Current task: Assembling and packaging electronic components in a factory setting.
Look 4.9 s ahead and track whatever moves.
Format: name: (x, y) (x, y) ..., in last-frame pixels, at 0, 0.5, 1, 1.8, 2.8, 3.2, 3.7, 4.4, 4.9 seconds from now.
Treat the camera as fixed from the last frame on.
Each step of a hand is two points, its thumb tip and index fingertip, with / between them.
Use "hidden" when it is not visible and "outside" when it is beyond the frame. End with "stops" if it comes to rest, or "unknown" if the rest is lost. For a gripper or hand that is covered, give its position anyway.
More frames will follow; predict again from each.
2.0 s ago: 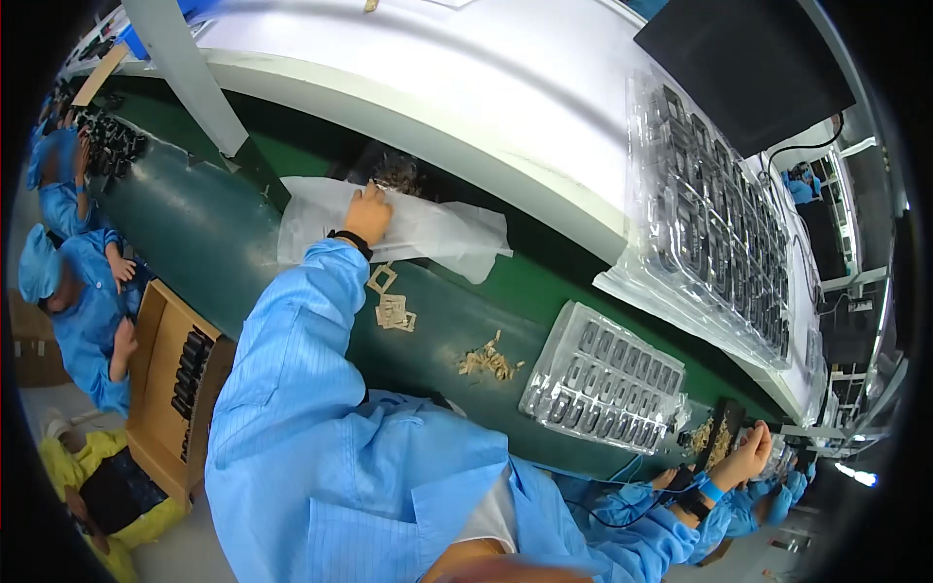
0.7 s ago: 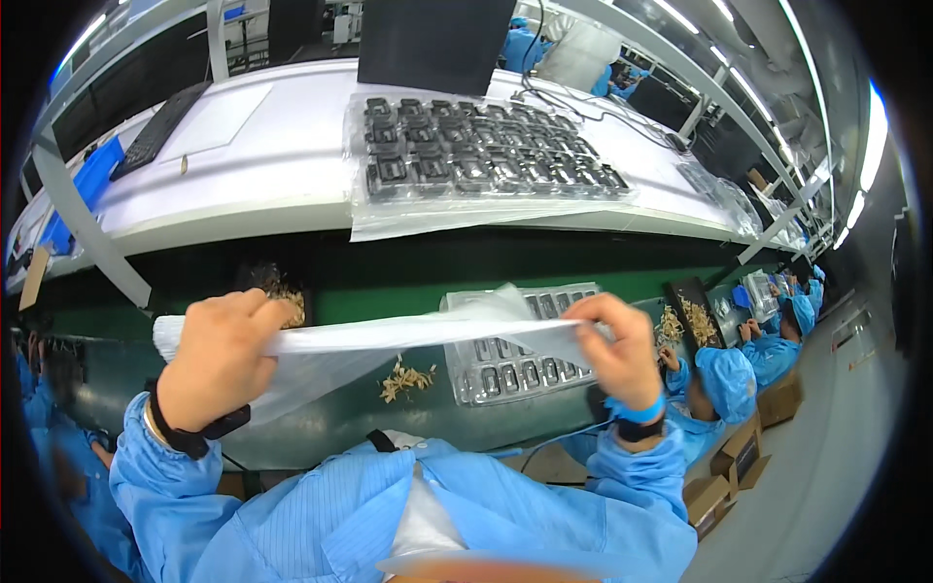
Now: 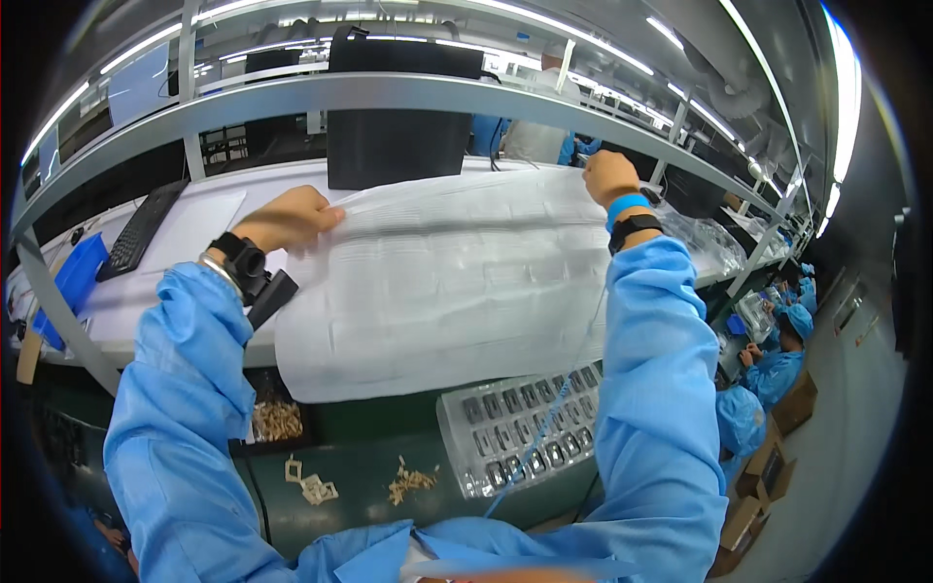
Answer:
white foam sheet: (452, 284) (425, 267) (451, 281) (485, 294) (476, 270) (474, 257) (466, 255) (457, 262) (456, 271)
left hand: (339, 214)/(317, 236) (330, 212)/(320, 212) (306, 188)/(292, 182) (338, 307)/(348, 287) (340, 297)/(334, 294) (351, 282)/(343, 279) (366, 280)/(360, 277) (324, 199)/(318, 197) (326, 200)/(318, 198)
right hand: (590, 173)/(594, 171) (536, 190)/(541, 176) (608, 256)/(634, 254) (617, 224)/(618, 224) (618, 261)/(623, 280) (611, 241)/(618, 251) (616, 244)/(623, 246) (621, 245)/(627, 249) (622, 257)/(633, 263)

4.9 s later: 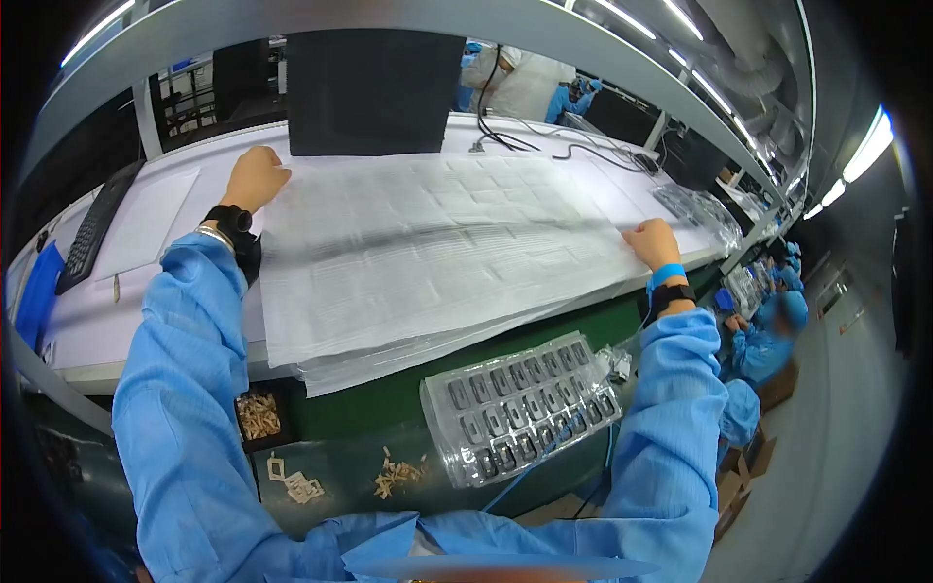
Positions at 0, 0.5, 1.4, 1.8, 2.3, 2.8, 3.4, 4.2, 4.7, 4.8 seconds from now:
white foam sheet: (437, 251) (457, 259) (458, 253) (457, 264) (511, 272) (511, 272) (511, 272) hidden hidden hidden
left hand: (284, 172)/(274, 170) (295, 265)/(293, 204) (354, 368)/(353, 324) (324, 348)/(329, 293) (298, 496)/(301, 488) (353, 502)/(356, 496) (334, 546)/(333, 551) (340, 544)/(346, 552) (338, 536)/(346, 543) (336, 536)/(348, 541)
right hand: (623, 235)/(634, 241) (651, 234)/(648, 240) (632, 219)/(622, 232) (627, 224)/(621, 234) (500, 501)/(502, 500) (470, 526)/(480, 526) (475, 524)/(481, 533) (480, 523)/(487, 531) (482, 518)/(491, 527) (489, 519)/(495, 524)

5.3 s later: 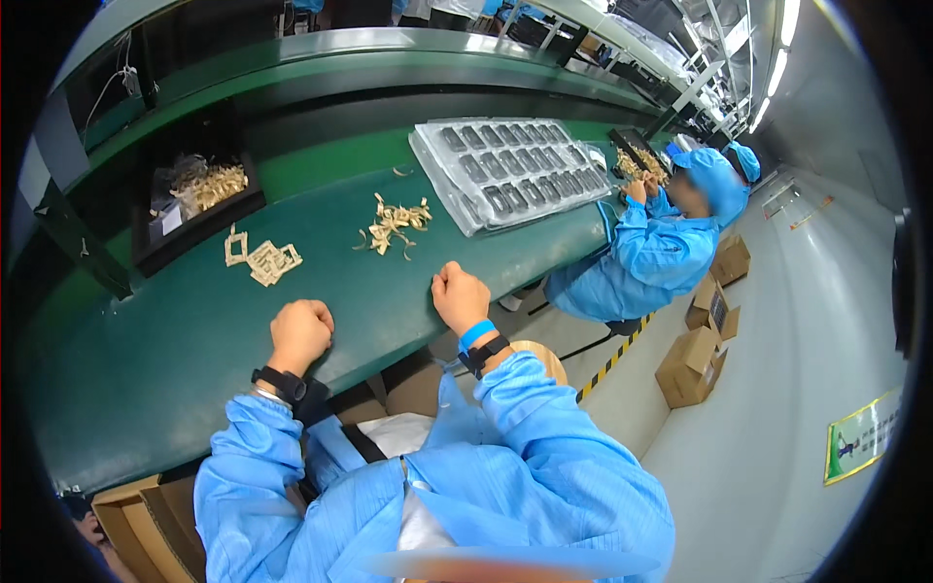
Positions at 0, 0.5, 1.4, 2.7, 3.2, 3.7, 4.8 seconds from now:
bunch of tan paper scraps: (394, 223) (394, 223) (394, 223) (370, 222) (229, 162) (231, 177) hidden
left hand: (320, 327)/(328, 331) (328, 320)/(335, 321) (305, 321)/(321, 315) (326, 323)/(335, 318) (334, 315)/(344, 306) (335, 318)/(344, 309) (322, 314)/(333, 307)
right hand: (438, 278)/(446, 282) (445, 267)/(455, 273) (407, 265)/(441, 207) (358, 221)/(371, 219) (202, 137)/(233, 140) (219, 113)/(225, 131) (439, 163)/(440, 155)

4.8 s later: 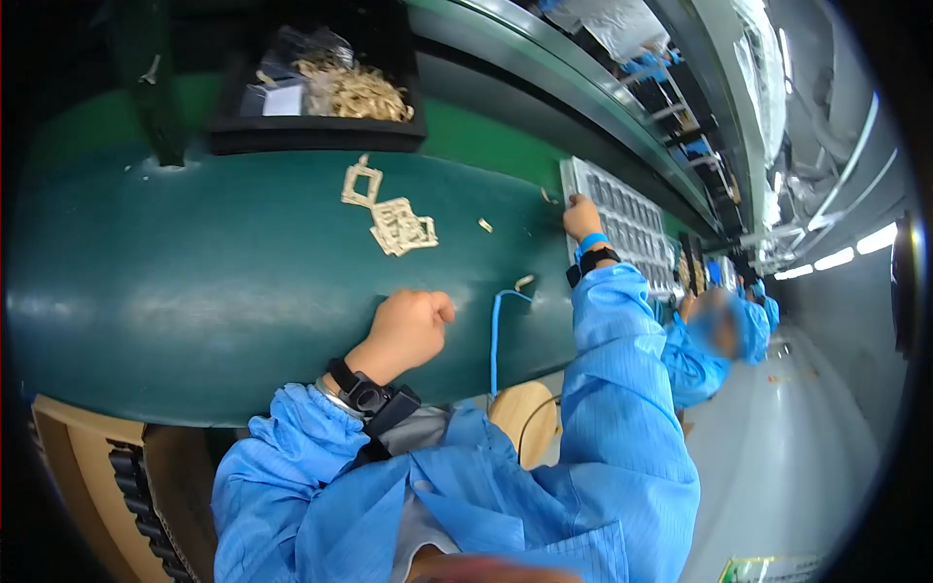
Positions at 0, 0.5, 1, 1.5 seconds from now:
small curled paper strip: (547, 195) (523, 217) (492, 246) (527, 283)
right hand: (570, 208)/(571, 197) (499, 184)/(514, 186) (501, 261)/(503, 258) (524, 313)/(533, 270)

